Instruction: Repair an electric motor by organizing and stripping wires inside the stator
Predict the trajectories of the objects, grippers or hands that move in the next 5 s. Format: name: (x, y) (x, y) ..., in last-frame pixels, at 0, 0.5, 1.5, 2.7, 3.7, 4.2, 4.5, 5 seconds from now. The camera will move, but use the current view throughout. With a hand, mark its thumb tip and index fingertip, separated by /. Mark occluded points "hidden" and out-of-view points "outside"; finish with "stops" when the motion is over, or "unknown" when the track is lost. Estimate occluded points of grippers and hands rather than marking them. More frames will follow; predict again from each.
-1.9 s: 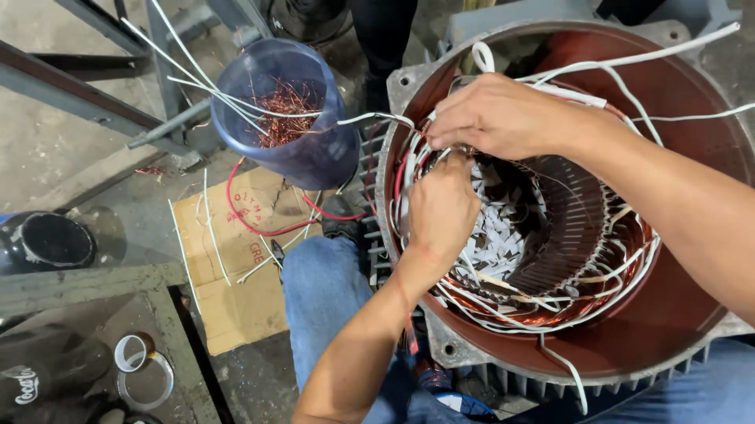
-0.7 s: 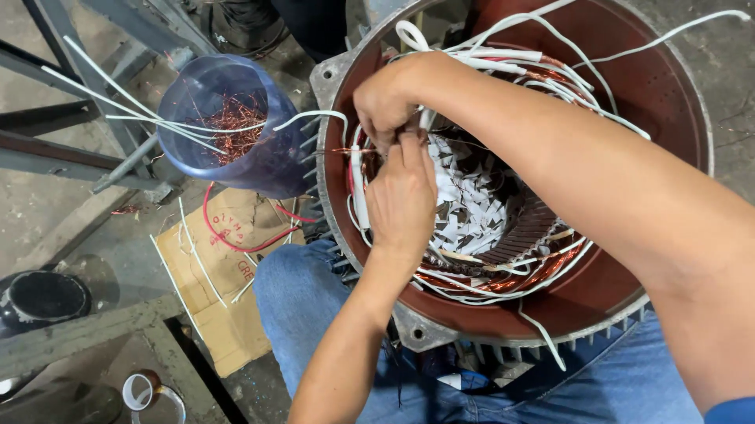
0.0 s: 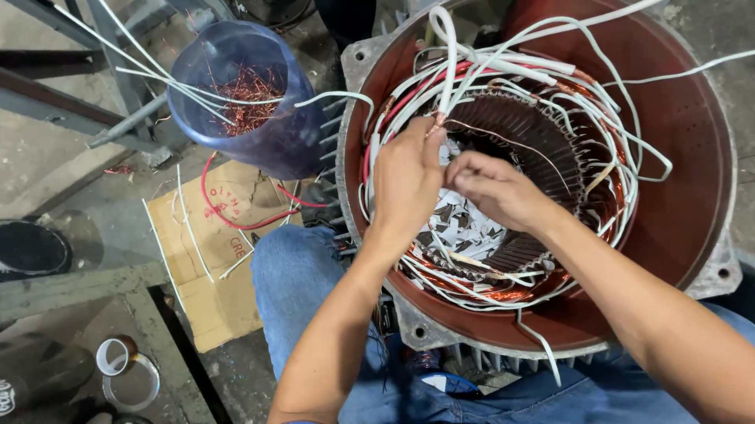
white-sleeved lead bundle with twisted copper end: (439, 120) (433, 128) (439, 133) hidden (450, 131) (446, 131) (440, 137) (434, 136)
thin copper binding wire: (455, 147) (460, 148) (473, 143) hidden (409, 128) (443, 149) (464, 163) (488, 131)
left hand: (442, 132)/(441, 127) (430, 145)/(425, 139) (430, 135)/(446, 152) (451, 163)/(465, 174) (445, 144)/(466, 152) (442, 149)/(463, 164) (433, 148)/(449, 167) (428, 152)/(445, 150)
right hand: (453, 177)/(437, 178) (486, 170)/(460, 180) (498, 167)/(482, 166) (342, 136)/(348, 136) (448, 173)/(435, 128) (446, 158)/(421, 153) (487, 185)/(473, 183) (466, 214)/(497, 204)

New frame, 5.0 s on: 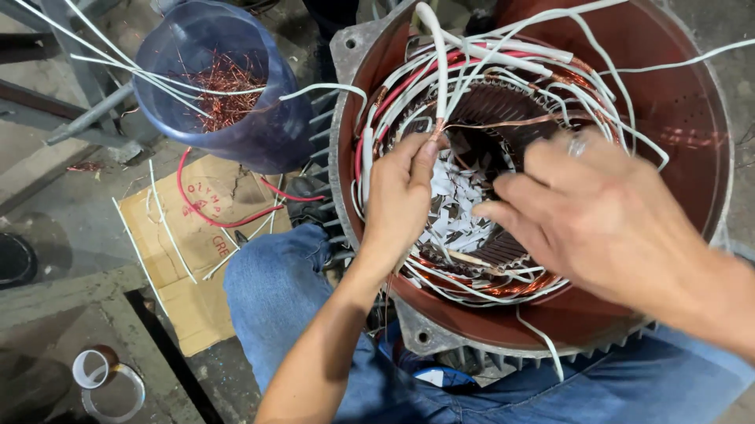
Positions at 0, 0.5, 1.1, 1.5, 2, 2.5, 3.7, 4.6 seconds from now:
white-sleeved lead bundle with twisted copper end: (438, 128) (436, 144) (437, 134) (440, 123) (446, 110) (454, 123) (413, 118) (424, 109)
thin copper binding wire: (501, 124) (485, 129) (469, 134) (460, 137) hidden hidden (427, 156) (430, 130)
left hand: (432, 145)/(449, 142) (417, 177)/(428, 156) (428, 148)/(439, 154) (434, 116)/(444, 136) (433, 104)/(445, 122) (443, 115)/(456, 132) (408, 131)/(415, 127) (418, 121)/(426, 110)
right hand: (479, 213)/(511, 201) (295, 100)/(330, 107) (287, 127)/(300, 115) (488, 132)/(476, 121) (461, 105)/(443, 108) (461, 117)/(446, 110) (440, 178)/(430, 179) (441, 143)/(433, 158)

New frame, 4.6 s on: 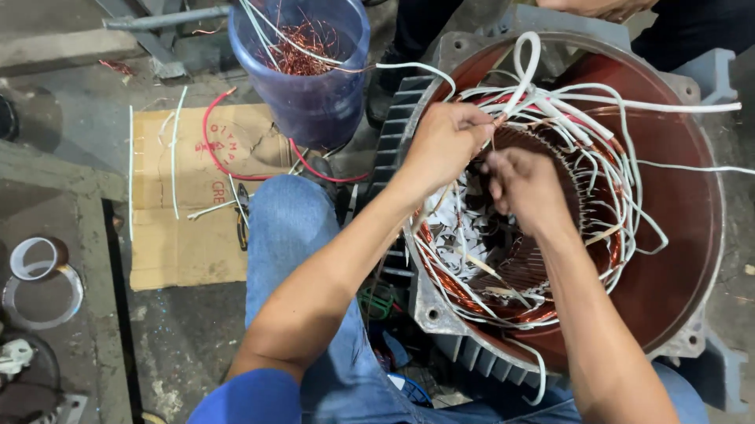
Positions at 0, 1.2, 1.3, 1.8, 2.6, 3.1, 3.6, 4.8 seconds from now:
white-sleeved lead bundle with twisted copper end: (499, 121) (496, 144) (494, 148) (530, 55) (500, 154) (508, 148) (507, 145) (495, 129)
thin copper binding wire: (492, 144) hidden hidden hidden hidden hidden hidden (504, 160)
left hand: (491, 129)/(499, 124) (474, 170)/(481, 160) (477, 163)/(480, 164) (488, 160)/(494, 168) (490, 158)/(505, 162) (491, 155)/(509, 156) (499, 138)/(510, 155) (485, 138)/(491, 142)
right hand: (496, 158)/(484, 169) (412, 61)/(417, 68) (404, 70)/(411, 79) (377, 89)/(388, 44) (512, 126)/(499, 138) (525, 116)/(513, 128) (514, 121)/(500, 125) (522, 190)/(502, 200)

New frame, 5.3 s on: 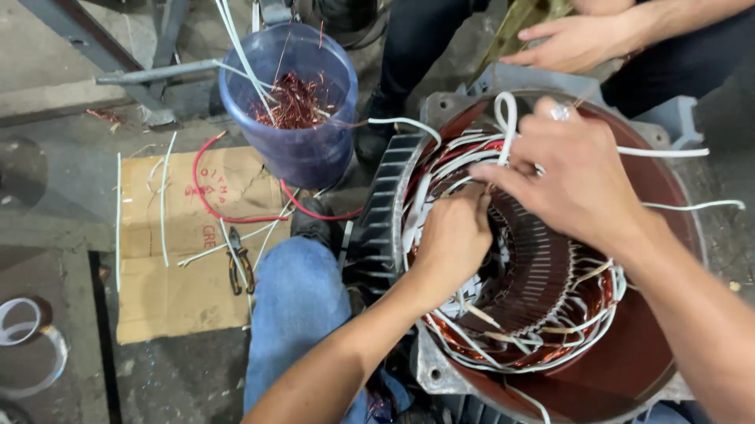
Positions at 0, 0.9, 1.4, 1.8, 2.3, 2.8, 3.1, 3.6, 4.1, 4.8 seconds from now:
white-sleeved lead bundle with twisted copper end: (498, 168) (509, 186) (501, 182) (508, 177) (510, 176) (497, 185) (502, 181) (500, 188) (490, 191) (508, 195)
thin copper binding wire: hidden hidden (486, 172) (497, 171) (486, 178) (484, 189) (486, 196) (490, 205) (493, 215) (521, 218)
left hand: (479, 201)/(485, 196) (508, 203)/(515, 209) (473, 154)/(469, 140) (480, 138)/(484, 138) (439, 124)/(449, 138) (488, 195)/(485, 192) (513, 194)/(504, 199) (495, 209)/(502, 221) (482, 200)/(485, 204) (498, 211)/(511, 209)
right hand: (472, 174)/(529, 179) (607, 141)/(583, 129) (513, 198)/(481, 188) (510, 182)/(492, 190) (517, 181)/(496, 187) (506, 186)/(480, 173) (477, 212)/(481, 172) (473, 197)/(458, 189) (508, 226)/(491, 233) (524, 230)/(541, 223)

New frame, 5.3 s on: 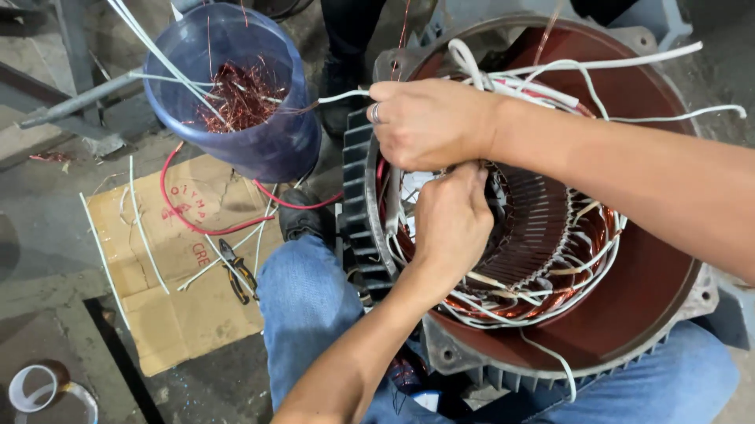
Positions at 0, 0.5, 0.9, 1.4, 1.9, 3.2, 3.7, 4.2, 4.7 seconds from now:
white-sleeved lead bundle with twisted copper end: (483, 165) (481, 135) (465, 147) (426, 230) (486, 135) stops
wire stripper with beige handles: hidden hidden hidden hidden hidden hidden (275, 335) (561, 361) (559, 224)
left hand: (474, 177)/(475, 191) (483, 152)/(485, 172) (473, 145)/(478, 163) (417, 197)/(425, 200) (193, 188)/(206, 195) (355, 306)/(340, 297) (299, 315)/(274, 328) (574, 415)/(504, 417) (456, 130)/(449, 130)
right hand: (383, 137)/(408, 140) (640, 181)/(602, 152) (568, 278)/(564, 273) (576, 266)/(572, 262) outside unknown

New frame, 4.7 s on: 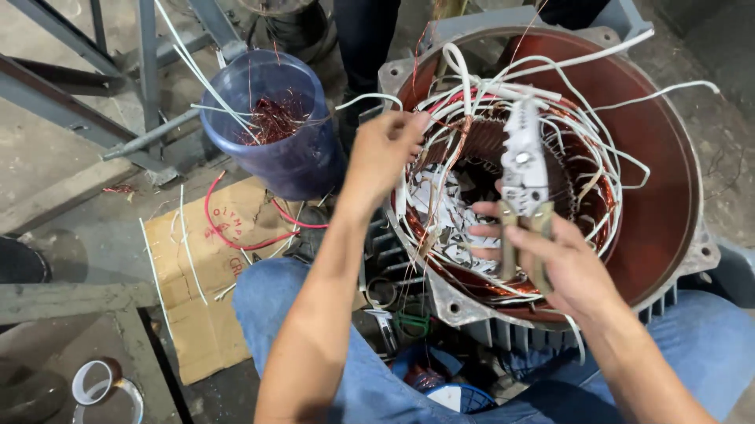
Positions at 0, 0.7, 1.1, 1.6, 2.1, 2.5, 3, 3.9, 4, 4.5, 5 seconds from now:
white-sleeved lead bundle with twisted copper end: (466, 126) (464, 115) (458, 104) (442, 109) (447, 116) (460, 124) (462, 127) stops
wire stripper with beige handles: (525, 188) (473, 165) (472, 158) (455, 168) (453, 172) (576, 194) (510, 175) (488, 173) (486, 174) (504, 178) (506, 180)
left hand: (427, 117)/(426, 123) (446, 103)/(442, 116) (447, 109)/(444, 121) (429, 110)/(430, 128) (415, 108)/(418, 130) (283, 190)/(289, 211) (462, 144)/(458, 136) (446, 141)/(451, 145) (447, 141)/(451, 146) (451, 143)/(455, 148) (452, 145)/(457, 152)
right hand: (508, 232)/(494, 185) (487, 208)/(462, 193) (493, 190)/(473, 186) (469, 188)/(452, 203) (452, 182)/(458, 222) (580, 244)/(540, 229) (513, 213)/(504, 189) (490, 194)/(478, 165) (491, 197)/(479, 168) (516, 209)/(499, 204) (516, 210)/(504, 207)

